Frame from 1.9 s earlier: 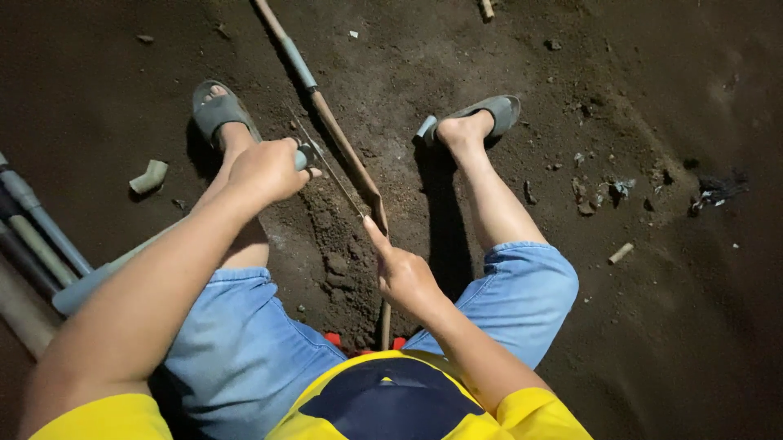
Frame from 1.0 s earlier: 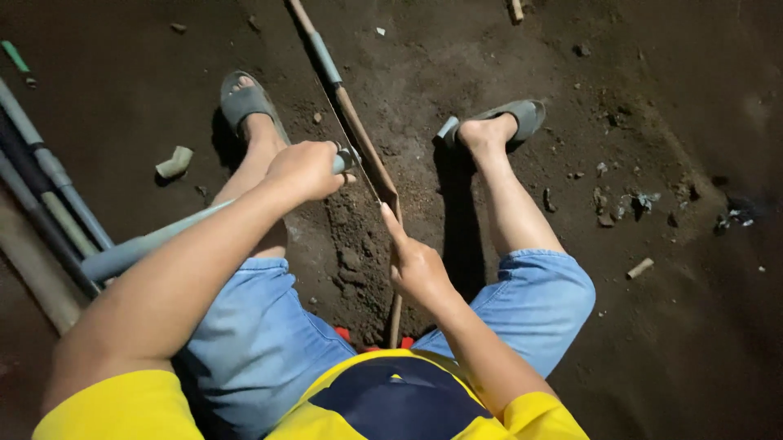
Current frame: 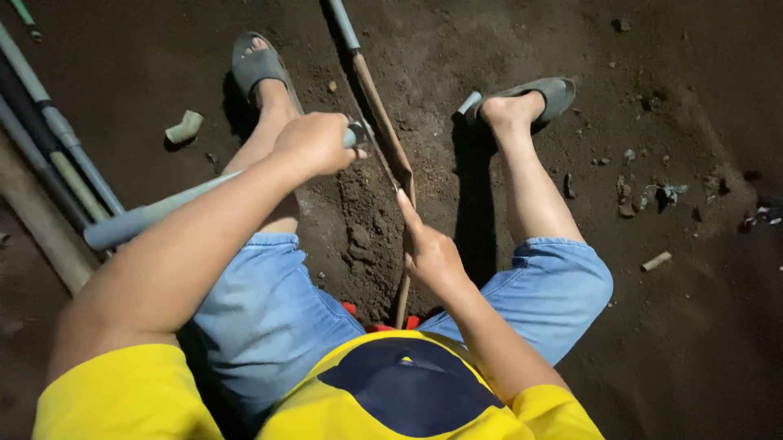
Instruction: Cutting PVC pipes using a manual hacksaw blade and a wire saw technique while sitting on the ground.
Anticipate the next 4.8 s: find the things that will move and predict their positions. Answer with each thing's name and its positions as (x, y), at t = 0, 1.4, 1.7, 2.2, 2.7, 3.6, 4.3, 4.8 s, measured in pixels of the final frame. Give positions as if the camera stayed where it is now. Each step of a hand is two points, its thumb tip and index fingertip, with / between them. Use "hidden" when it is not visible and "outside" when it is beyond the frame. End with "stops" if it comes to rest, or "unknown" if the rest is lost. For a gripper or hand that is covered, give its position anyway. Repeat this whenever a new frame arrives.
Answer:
long gray PVC pipe with elbow fitting: (214, 186) (216, 175) (208, 181) (199, 191) (203, 195) (199, 190) (198, 186) (207, 192)
hacksaw blade with handle: (374, 143) (399, 134) (379, 135) (355, 144) (361, 152) (359, 136) (359, 146) (359, 137)
left hand: (349, 156)/(337, 140) (363, 147)/(344, 136) (347, 141)/(333, 127) (332, 142)/(311, 129) (326, 149)/(311, 127) (333, 155)/(317, 137) (332, 159)/(316, 142) (338, 160)/(322, 146)
right hand: (413, 248)/(403, 190) (424, 244)/(425, 191) (413, 243)/(410, 192) (404, 244)/(391, 196) (403, 247)/(389, 194) (399, 244)/(387, 186) stops

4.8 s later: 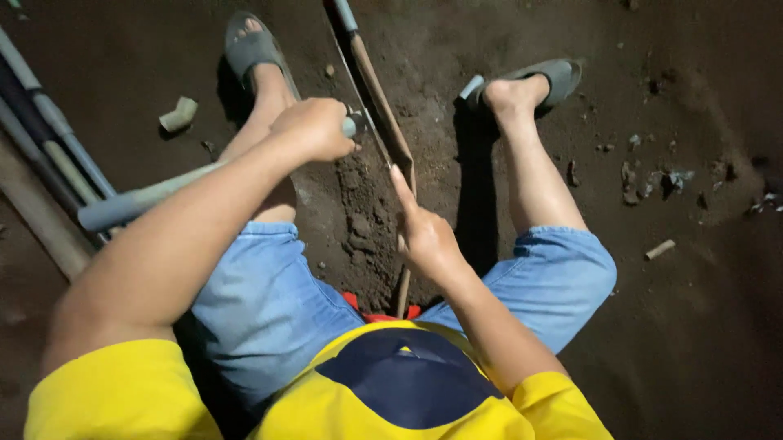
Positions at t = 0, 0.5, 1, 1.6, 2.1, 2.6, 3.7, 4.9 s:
long gray PVC pipe with elbow fitting: (208, 171) (208, 165) (219, 152) (228, 139) (235, 137) hidden (227, 138) (232, 125)
hacksaw blade with handle: (366, 116) (368, 127) (378, 101) (393, 105) (398, 96) (389, 122) stops
left hand: (343, 141)/(327, 125) (345, 134)/(327, 115) (357, 140)/(342, 122) (367, 129)/(353, 109) (376, 136)/(360, 117) unknown
right hand: (406, 230)/(398, 169) (406, 232)/(399, 171) (407, 218)/(403, 160) (406, 218)/(414, 160) (410, 216)/(420, 153) (405, 228)/(417, 166) stops

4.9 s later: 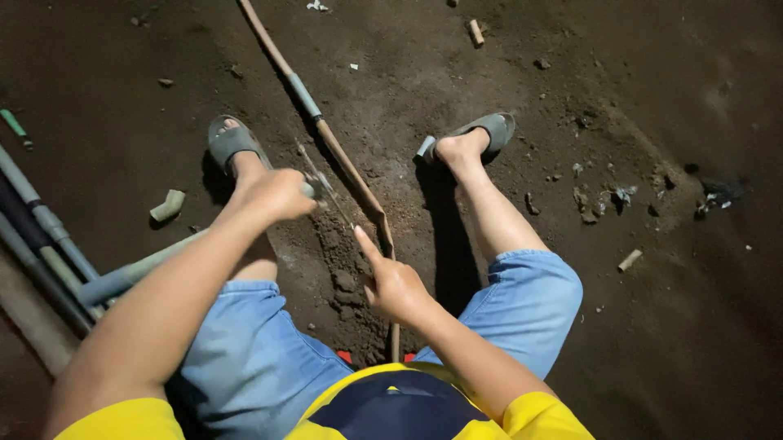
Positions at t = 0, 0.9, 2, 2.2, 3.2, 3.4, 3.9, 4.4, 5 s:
long gray PVC pipe with elbow fitting: (193, 240) (191, 214) (187, 228) (192, 225) (186, 224) (189, 226) (190, 235) stops
hacksaw blade with handle: (332, 196) (346, 197) (321, 183) (317, 183) (323, 175) (320, 183) (325, 187) (359, 157) (338, 168)
left hand: (314, 206)/(296, 196) (302, 181)/(286, 187) (304, 186)/(280, 186) (303, 186)/(283, 189) (315, 194)/(289, 185) (309, 191)/(281, 183) (316, 192)/(290, 185) (314, 183)/(294, 185) (317, 183)/(302, 173)
right hand: (372, 283)/(361, 227) (375, 293)/(373, 234) (371, 273)/(354, 219) (370, 277)/(352, 220) (368, 271)/(354, 217) (374, 278)/(358, 222) (377, 284)/(360, 226) (399, 262)/(390, 207) (382, 262)/(377, 214)

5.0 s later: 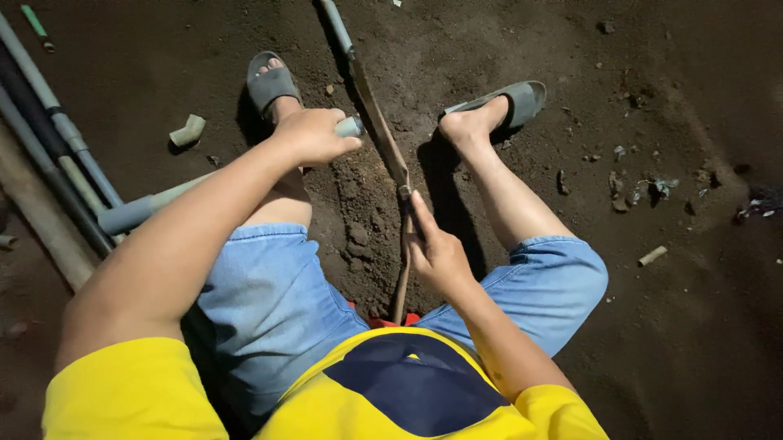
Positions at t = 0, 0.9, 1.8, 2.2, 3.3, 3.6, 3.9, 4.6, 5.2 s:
long gray PVC pipe with elbow fitting: (218, 176) (215, 191) (202, 181) (196, 178) (199, 177) (201, 176) (205, 184) (197, 174) (211, 186)
hacksaw blade with handle: (384, 134) (360, 133) (357, 145) (356, 140) (356, 141) (357, 137) (356, 134) (358, 135) (358, 151)
left hand: (358, 147)/(342, 134) (338, 147)/(322, 133) (334, 165)/(323, 152) (326, 158)/(311, 140) (325, 159)/(307, 142) (330, 160)/(314, 146) (331, 166)/(316, 151) stops
right hand: (412, 240)/(416, 189) (407, 237)/(393, 182) (399, 247)/(383, 187) (392, 249)/(384, 185) (392, 257)/(383, 193) (389, 245)/(381, 182) (390, 242)/(381, 181) (388, 239)/(380, 177) (397, 264)/(389, 203)

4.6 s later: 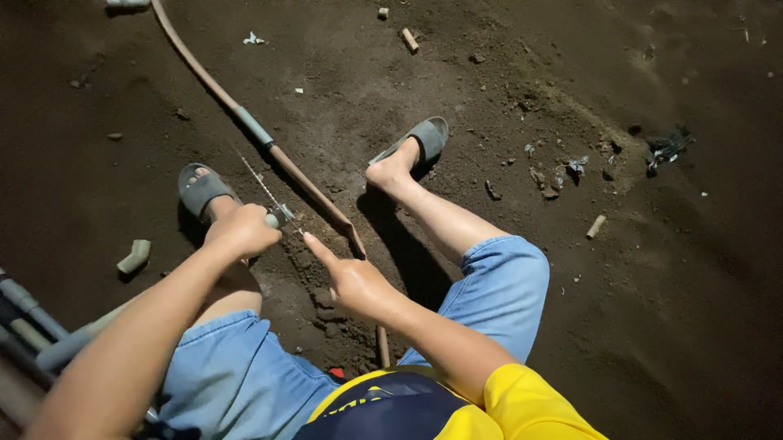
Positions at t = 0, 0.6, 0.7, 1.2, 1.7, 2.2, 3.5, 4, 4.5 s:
long gray PVC pipe with elbow fitting: (152, 291) (167, 297) (160, 301) (169, 296) (167, 302) (175, 296) (164, 295) (164, 288) (163, 286)
hacksaw blade with handle: (278, 205) (284, 218) (288, 224) (287, 211) (293, 232) (296, 220) (286, 217) (281, 207) (289, 217)
right hand: (340, 283)/(311, 233) (357, 303)/(328, 252) (356, 300)/(327, 251) (355, 297)/(324, 244) (365, 310)/(336, 261) (361, 302)/(333, 250) (349, 299)/(323, 247) (352, 300)/(323, 246) (359, 295)/(329, 244)

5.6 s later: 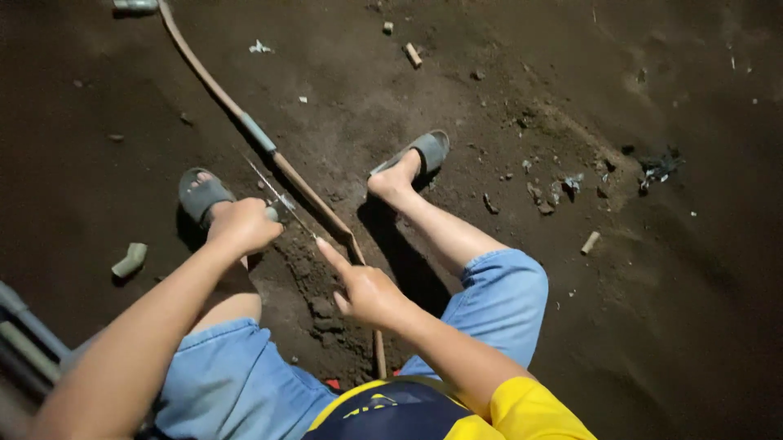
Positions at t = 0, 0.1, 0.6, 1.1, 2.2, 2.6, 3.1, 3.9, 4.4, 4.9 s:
hacksaw blade with handle: (286, 205) (293, 219) (289, 223) (289, 213) (287, 216) (290, 212) (291, 219) (291, 218) (297, 230) (289, 214)
right hand: (343, 299)/(324, 243) (348, 307)/(329, 251) (347, 308)/(327, 253) (344, 303)/(326, 248) (344, 306)/(325, 251) (348, 308)/(332, 252) (346, 309)/(332, 254) (342, 310)/(330, 254) (361, 312)/(336, 260) (355, 306)/(332, 252)

